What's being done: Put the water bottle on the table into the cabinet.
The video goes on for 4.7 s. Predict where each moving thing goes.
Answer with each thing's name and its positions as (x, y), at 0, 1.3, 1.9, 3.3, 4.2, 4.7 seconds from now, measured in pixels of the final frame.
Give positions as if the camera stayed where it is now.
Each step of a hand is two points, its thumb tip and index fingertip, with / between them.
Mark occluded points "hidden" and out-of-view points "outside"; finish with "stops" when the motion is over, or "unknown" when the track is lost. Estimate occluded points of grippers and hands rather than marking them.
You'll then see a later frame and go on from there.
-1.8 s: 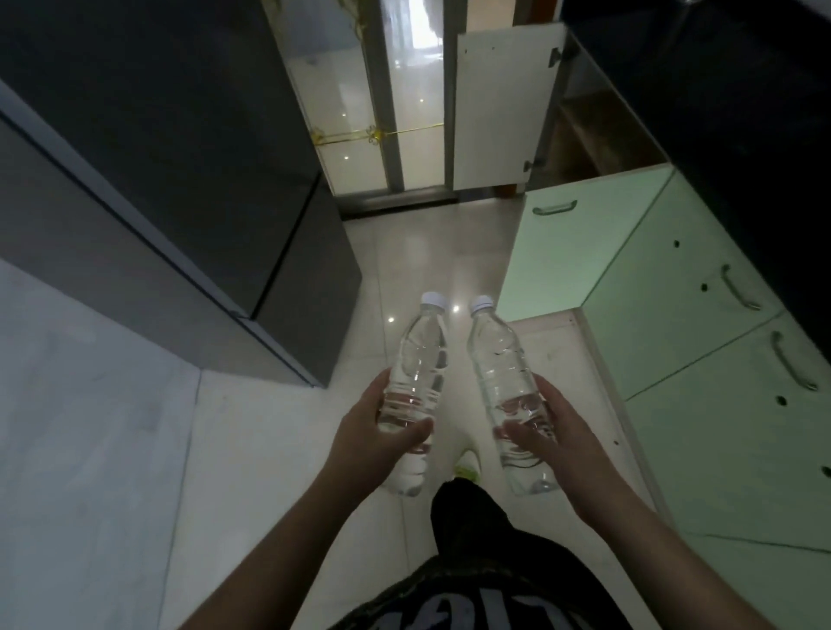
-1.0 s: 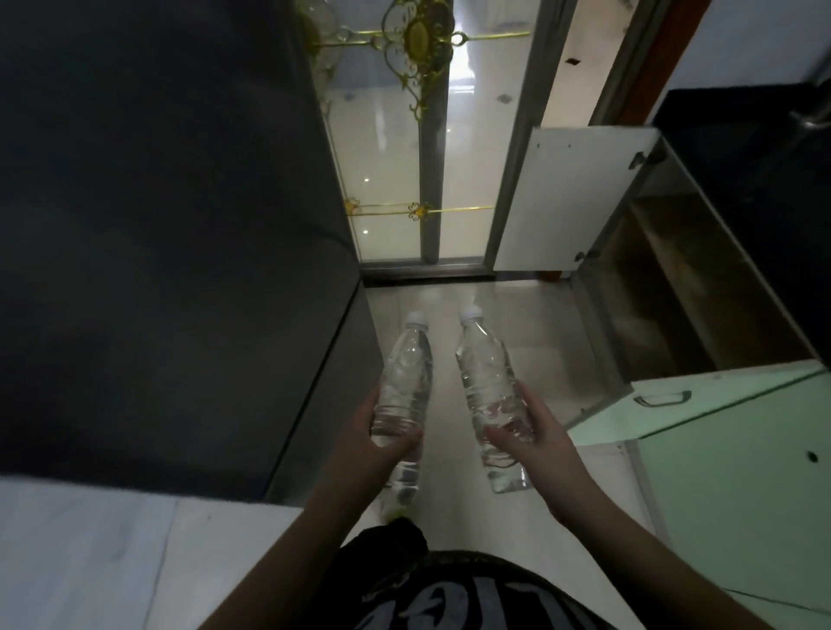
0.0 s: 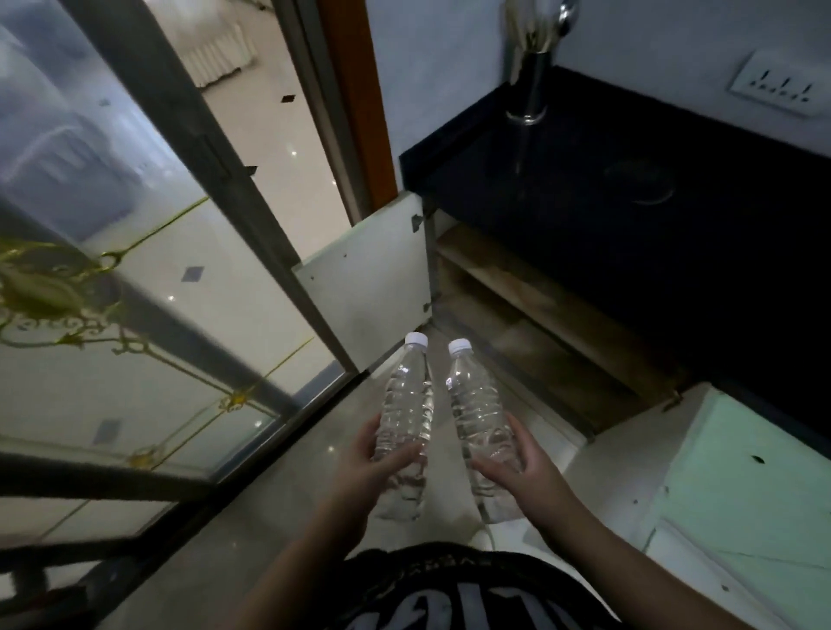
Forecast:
clear water bottle with white cap: (405, 423) (479, 302) (512, 299) (533, 279) (543, 271) hidden
clear water bottle with white cap: (482, 429) (508, 325) (531, 317) (546, 294) (563, 288) hidden
left hand: (426, 447)/(407, 411) (480, 322)/(483, 297) (514, 315)/(514, 302) (511, 298)/(522, 286) (531, 297)/(544, 275) (473, 318)/(487, 302)
right hand: (471, 460)/(487, 412) (487, 330)/(514, 323) (511, 322)/(542, 326) (526, 313)/(545, 305) (547, 314)/(563, 305) (492, 339)/(510, 338)

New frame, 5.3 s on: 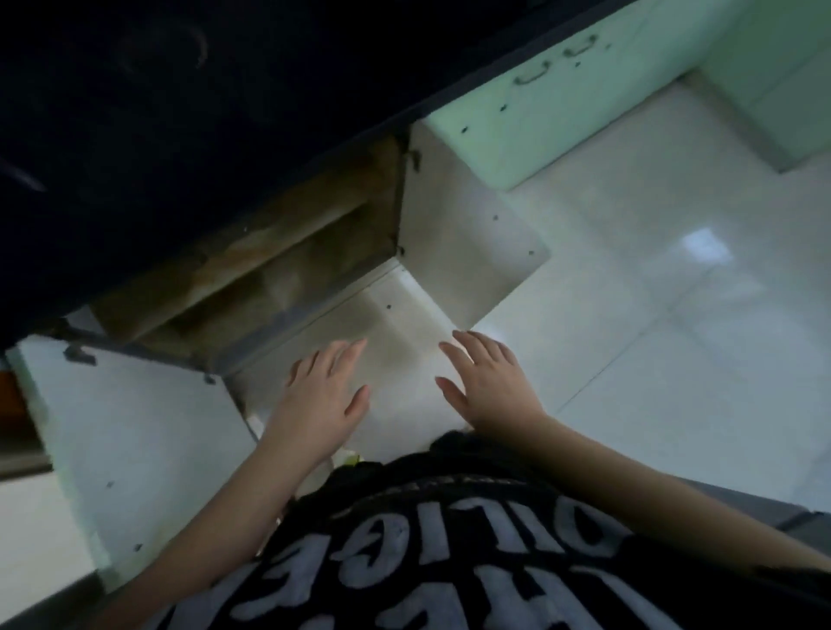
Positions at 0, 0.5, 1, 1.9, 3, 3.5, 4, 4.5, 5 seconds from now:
left hand: (366, 379)/(358, 333) (649, 312)/(625, 286) (783, 200)/(766, 190) outside outside outside outside outside outside
right hand: (440, 377)/(446, 345) (702, 352)/(691, 333) (819, 241)/(828, 231) outside outside outside outside outside outside

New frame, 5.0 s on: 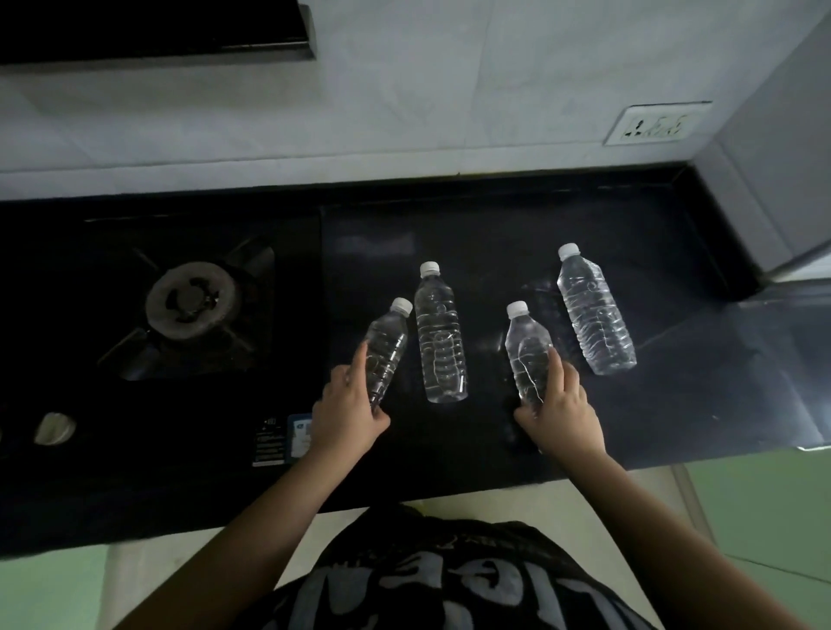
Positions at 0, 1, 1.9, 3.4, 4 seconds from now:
clear water bottle with white cap: (378, 364) (403, 528) outside hidden hidden
clear water bottle with white cap: (535, 370) (585, 496) outside hidden hidden
left hand: (384, 416)/(359, 346) (426, 560)/(396, 531) outside unknown
right hand: (519, 408)/(553, 352) (590, 537)/(607, 467) outside unknown

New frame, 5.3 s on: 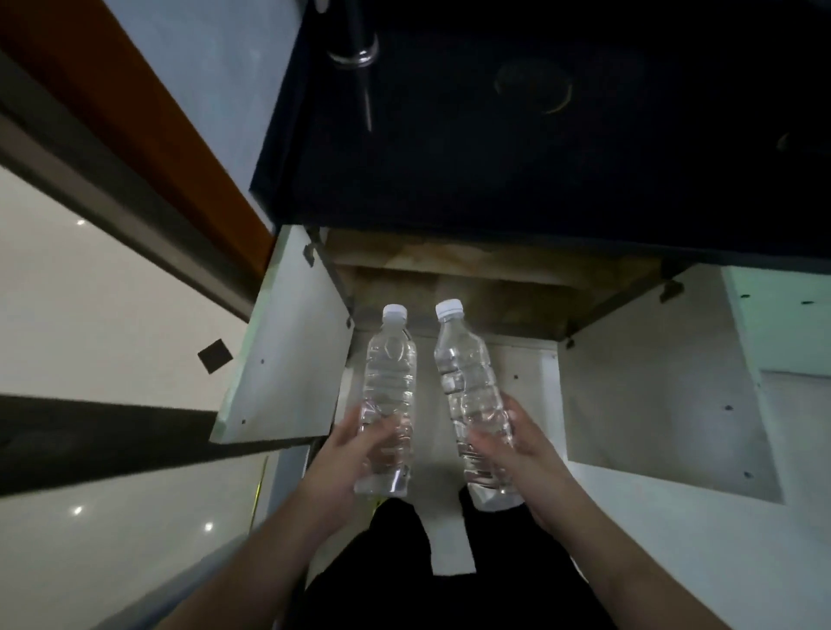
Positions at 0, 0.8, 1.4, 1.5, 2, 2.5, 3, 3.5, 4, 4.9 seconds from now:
clear water bottle with white cap: (387, 400) (426, 292) (432, 268) (434, 265) (423, 247) (435, 225) (441, 208) (433, 209) (435, 216) hidden
clear water bottle with white cap: (473, 405) (494, 296) (513, 263) (513, 260) (507, 260) (508, 257) (510, 246) (510, 231) (507, 237) hidden
left hand: (402, 425)/(391, 400) (442, 316)/(424, 298) (438, 290)/(432, 267) (441, 289)/(435, 267) (433, 271)/(424, 245) (439, 239)/(427, 216) (450, 223)/(434, 204) (441, 228)/(423, 211) (441, 239)/(434, 215) (479, 412)/(480, 381)
right hand: (467, 429)/(475, 389) (481, 320)/(496, 290) (503, 288)/(527, 264) (502, 281)/(524, 260) (491, 284)/(513, 258) (496, 279)/(519, 257) (499, 265)/(516, 244) (503, 253)/(516, 235) (500, 268)/(515, 244) (552, 509)/(569, 470)

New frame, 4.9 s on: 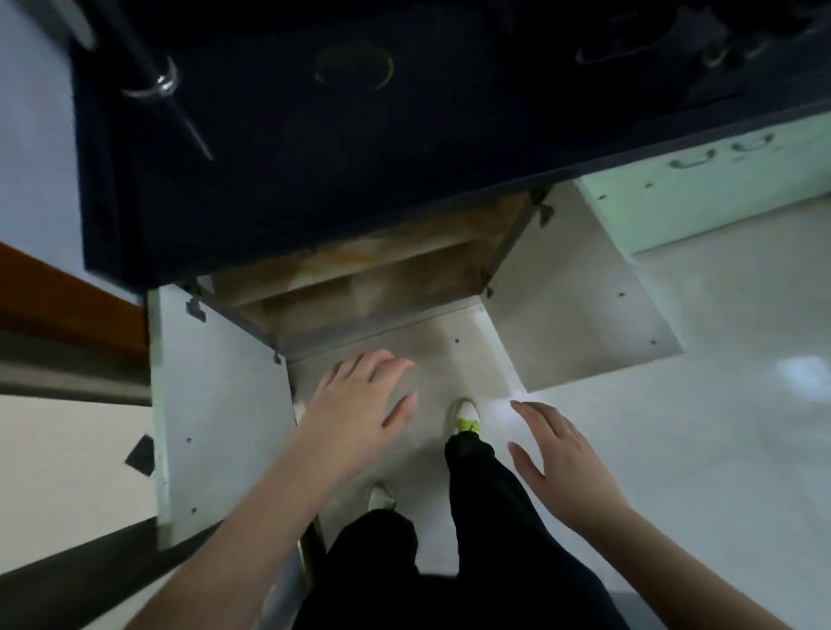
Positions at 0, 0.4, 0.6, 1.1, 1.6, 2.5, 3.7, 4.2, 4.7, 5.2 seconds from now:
left hand: (412, 391)/(406, 362) (578, 447)/(562, 419) (669, 438)/(634, 408) outside outside outside outside outside outside outside
right hand: (511, 443)/(513, 403) (636, 519)/(642, 469) (754, 522)/(766, 498) outside outside outside outside outside outside outside

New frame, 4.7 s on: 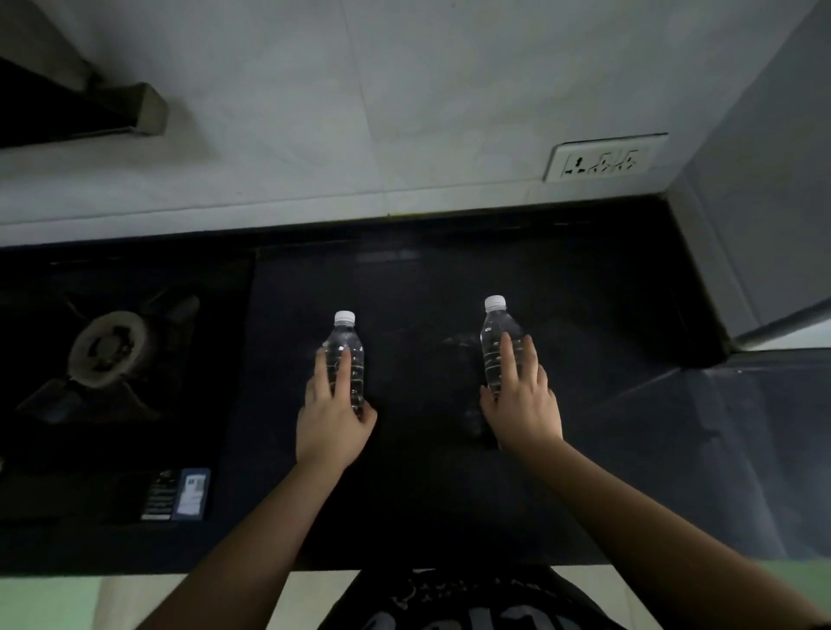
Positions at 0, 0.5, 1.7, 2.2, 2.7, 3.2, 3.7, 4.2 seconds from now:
clear water bottle with white cap: (341, 374) (337, 415) outside outside outside hidden outside outside
clear water bottle with white cap: (505, 365) (507, 427) outside outside outside hidden outside outside
left hand: (370, 407)/(345, 350) (362, 450)/(340, 387) outside outside outside unknown
right hand: (483, 388)/(511, 337) (481, 453)/(515, 397) outside outside outside unknown

